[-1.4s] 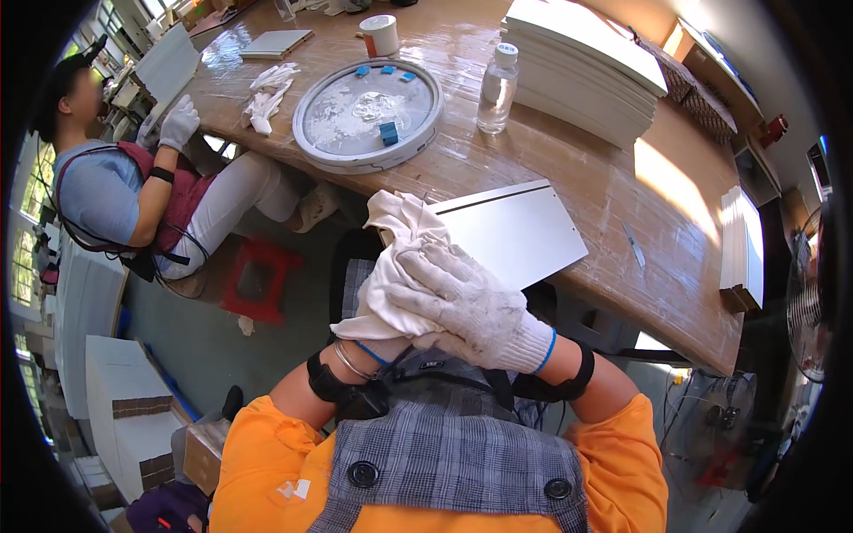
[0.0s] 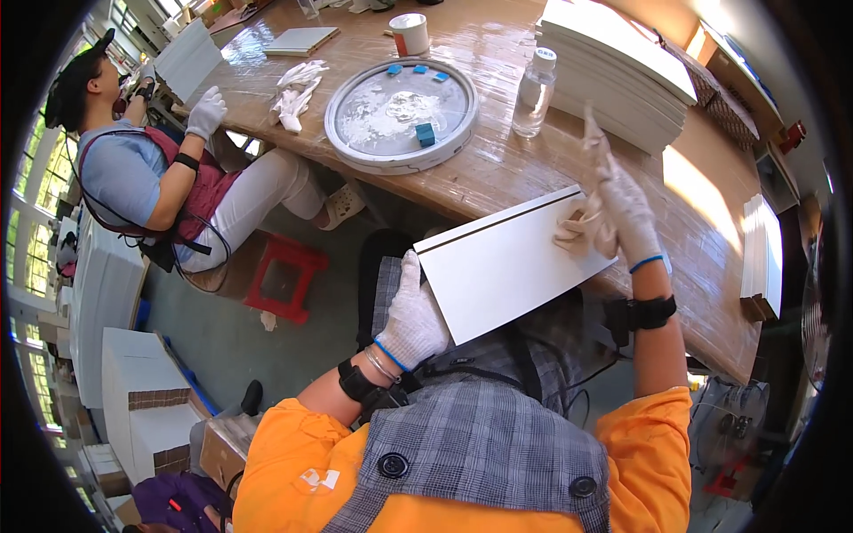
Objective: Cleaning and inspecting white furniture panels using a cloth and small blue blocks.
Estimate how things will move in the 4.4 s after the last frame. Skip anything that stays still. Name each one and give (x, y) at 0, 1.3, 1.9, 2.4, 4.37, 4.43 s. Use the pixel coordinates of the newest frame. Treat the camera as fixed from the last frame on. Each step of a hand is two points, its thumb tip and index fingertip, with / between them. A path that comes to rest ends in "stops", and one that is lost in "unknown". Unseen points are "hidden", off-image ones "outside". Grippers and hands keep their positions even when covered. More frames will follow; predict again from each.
white grooved furniture panel: (513, 264) (544, 232) (537, 250) (507, 256) (502, 253) (501, 253)
off-white wiping cloth: (586, 224) (536, 232) (501, 244) (601, 175) (498, 268) (520, 250)
left hand: (412, 250)/(465, 248) (464, 302)/(467, 259) (453, 301)/(469, 279) (440, 307)/(395, 248) (429, 282)/(448, 275) (433, 284)/(443, 273)
right hand: (593, 177)/(589, 159) (535, 252)/(540, 191) (521, 293)/(501, 238) (610, 185)/(605, 164) (508, 293)/(492, 264) (537, 271)/(523, 242)

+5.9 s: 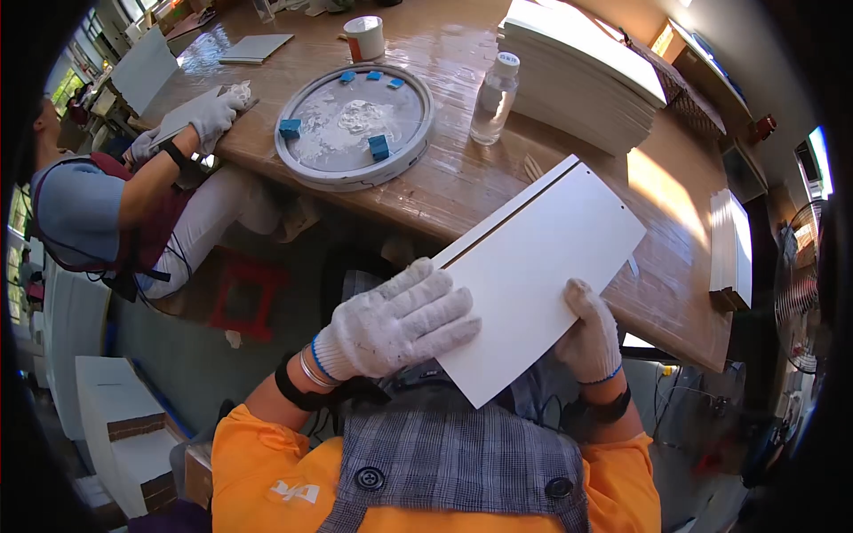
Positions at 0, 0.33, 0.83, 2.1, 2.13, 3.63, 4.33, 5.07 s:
white grooved furniture panel: (533, 277) (566, 272) (574, 274) (702, 226) stops
white grooved furniture panel: (586, 43) (586, 43) (586, 43) (586, 43) (586, 43) (586, 43) (580, 49) (538, 220)
off-white wiping cloth: (536, 168) (536, 168) (536, 168) (536, 168) (536, 168) (536, 168) (536, 168) (553, 188)
left hand: (432, 338)/(467, 323) (409, 274)/(412, 239) (509, 324)/(509, 305) (488, 221)/(490, 208) (488, 220)/(490, 208) (495, 225)/(493, 213) (497, 229)/(496, 215) (387, 183)/(460, 186)
right hand: (554, 301)/(557, 281) (621, 281)/(599, 270) (607, 295)/(590, 283) (702, 258)/(700, 259) (703, 258)/(701, 259) (700, 245)/(717, 248) (584, 90)/(603, 78) (587, 248)/(587, 216)

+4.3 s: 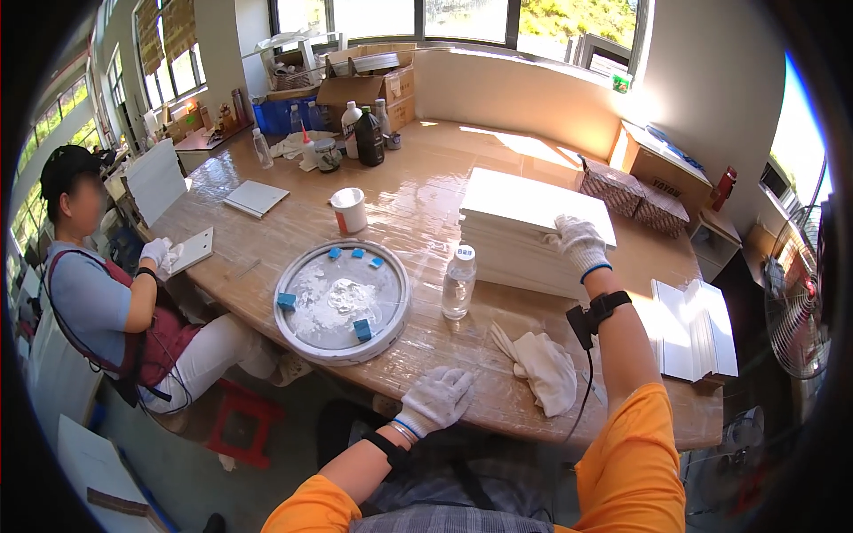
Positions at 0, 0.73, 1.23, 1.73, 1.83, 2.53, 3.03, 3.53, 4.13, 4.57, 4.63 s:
white grooved furniture panel: (536, 204) (491, 393) (433, 428) (434, 420) (437, 432) (424, 437) (431, 417) (470, 417) (463, 431) (455, 436) (456, 434)
off-white wiping cloth: (544, 369) (533, 361) (526, 355) (372, 471) (400, 418) (405, 409) (541, 363) (466, 385) (381, 486) (546, 347) (543, 344)
left hand: (469, 390)/(467, 378) (367, 369)/(429, 364) (371, 442)/(393, 426) (364, 439)/(404, 429) (355, 436)/(399, 428) (323, 428)/(394, 421) (386, 448)/(392, 424) (406, 467)/(418, 445) (401, 484)/(408, 465) (400, 475)/(349, 422) (401, 475)/(347, 423)
right hand: (542, 245)/(560, 226) (540, 405)/(535, 382) (538, 377)/(537, 346) (402, 494)/(372, 472) (426, 438)/(407, 408) (428, 442)/(408, 412) (548, 378)/(548, 350) (493, 398)/(491, 367) (423, 502)/(394, 473) (559, 359)/(560, 329) (555, 357)/(557, 327)

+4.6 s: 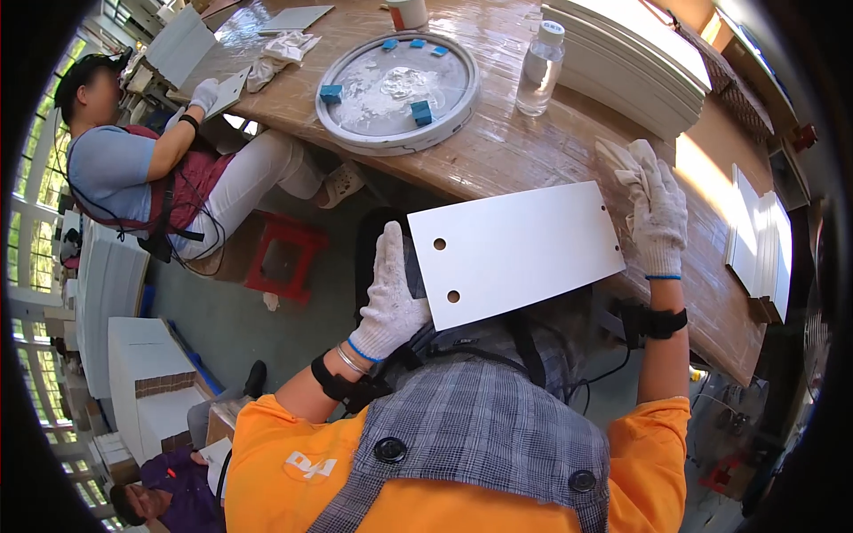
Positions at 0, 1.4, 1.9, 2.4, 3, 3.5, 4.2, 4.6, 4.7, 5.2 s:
white grooved furniture panel: (520, 253) (512, 247) (523, 228) stops
off-white wiping cloth: (629, 167) (577, 171) (572, 172) (566, 165) stops
small blue block: (421, 113) (421, 113) (421, 113) (414, 116) (406, 189) (412, 272) (431, 282) (435, 283) stops
left hand: (450, 299)/(394, 228) (434, 267)/(439, 244) (457, 235)/(458, 227) (437, 119)/(394, 114) (409, 208)/(398, 167) (417, 290)/(409, 257) (429, 292)/(434, 263) (429, 296)/(439, 259) stops
right hand: (638, 189)/(645, 153) (591, 188)/(590, 156) (585, 195)/(583, 159) (587, 193)/(587, 155) stops

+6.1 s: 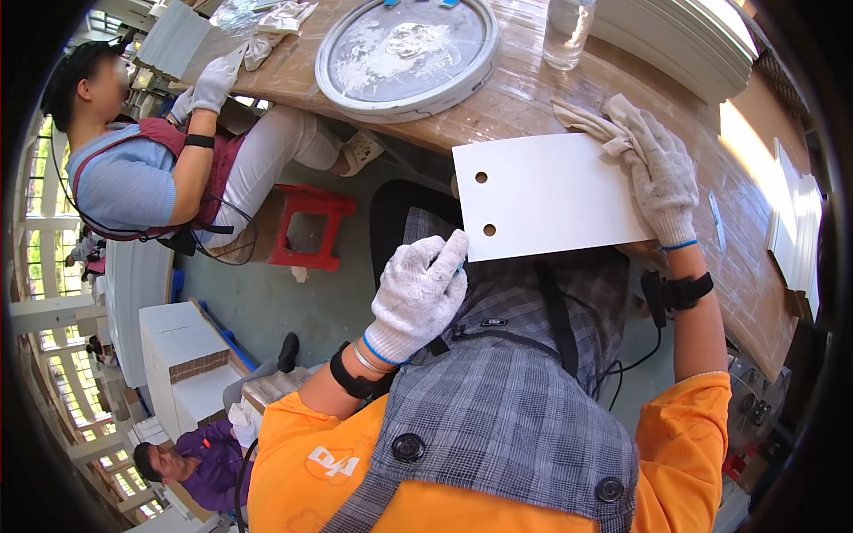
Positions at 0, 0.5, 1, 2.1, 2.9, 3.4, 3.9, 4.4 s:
white grooved furniture panel: (553, 195) (554, 195) (553, 195) (555, 199) (559, 198) (567, 199) (567, 208) (562, 213)
off-white wiping cloth: (608, 125) (608, 126) (608, 126) (606, 132) (613, 133) (701, 121) stops
small blue block: (461, 265) (465, 269) (460, 265) (402, 78) stops
thin metal blade: (716, 221) (716, 221) (716, 221) (716, 221) (716, 221) (716, 221) (713, 212) (657, 163)
left hand: (453, 275)/(466, 236) (456, 279)/(471, 241) (449, 274)/(466, 236) (437, 112)/(415, 78) (489, 210)/(496, 203) (483, 231)/(493, 218) (487, 250)/(497, 238) (496, 265)/(506, 250)
right hand: (634, 155)/(634, 116) (633, 155)/(634, 115) (636, 155)/(635, 115) (633, 165)/(634, 122) (642, 156)/(641, 114) (735, 203)/(737, 200) (710, 228)/(716, 227) (656, 174)/(663, 163)

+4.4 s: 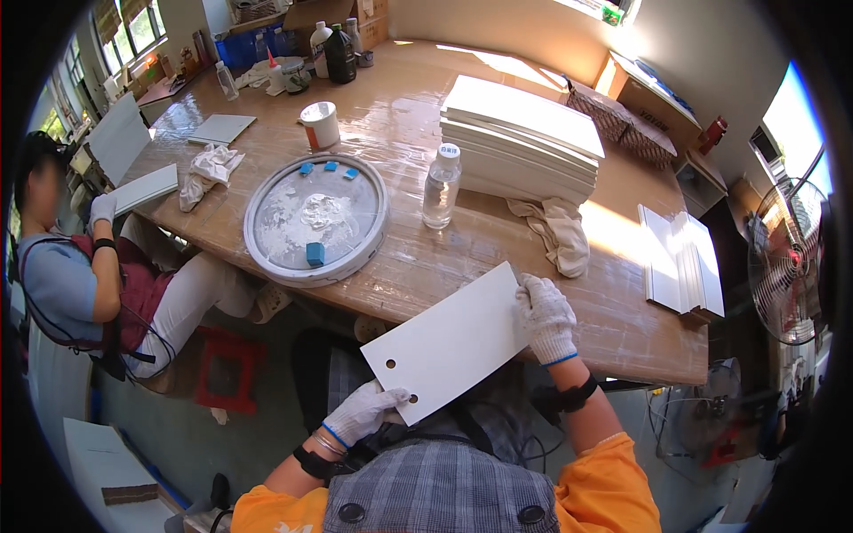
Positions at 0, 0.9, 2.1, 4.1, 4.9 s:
white grooved furniture panel: (450, 341) (463, 339) (457, 343) (411, 354) (412, 348)
small blue block: (316, 253) (316, 253) (316, 253) (413, 266) (461, 246)
thin metal blade: (520, 284) hidden (420, 308) hidden hidden
left hand: (405, 391)/(411, 379) (417, 399)/(420, 378) (413, 403)/(419, 380) (356, 390)/(369, 374) (350, 389)/(363, 372)
right hand: (524, 290)/(529, 279) (406, 364)/(393, 329) (441, 325)/(436, 306) (432, 272)/(410, 242) (471, 248)/(463, 223)

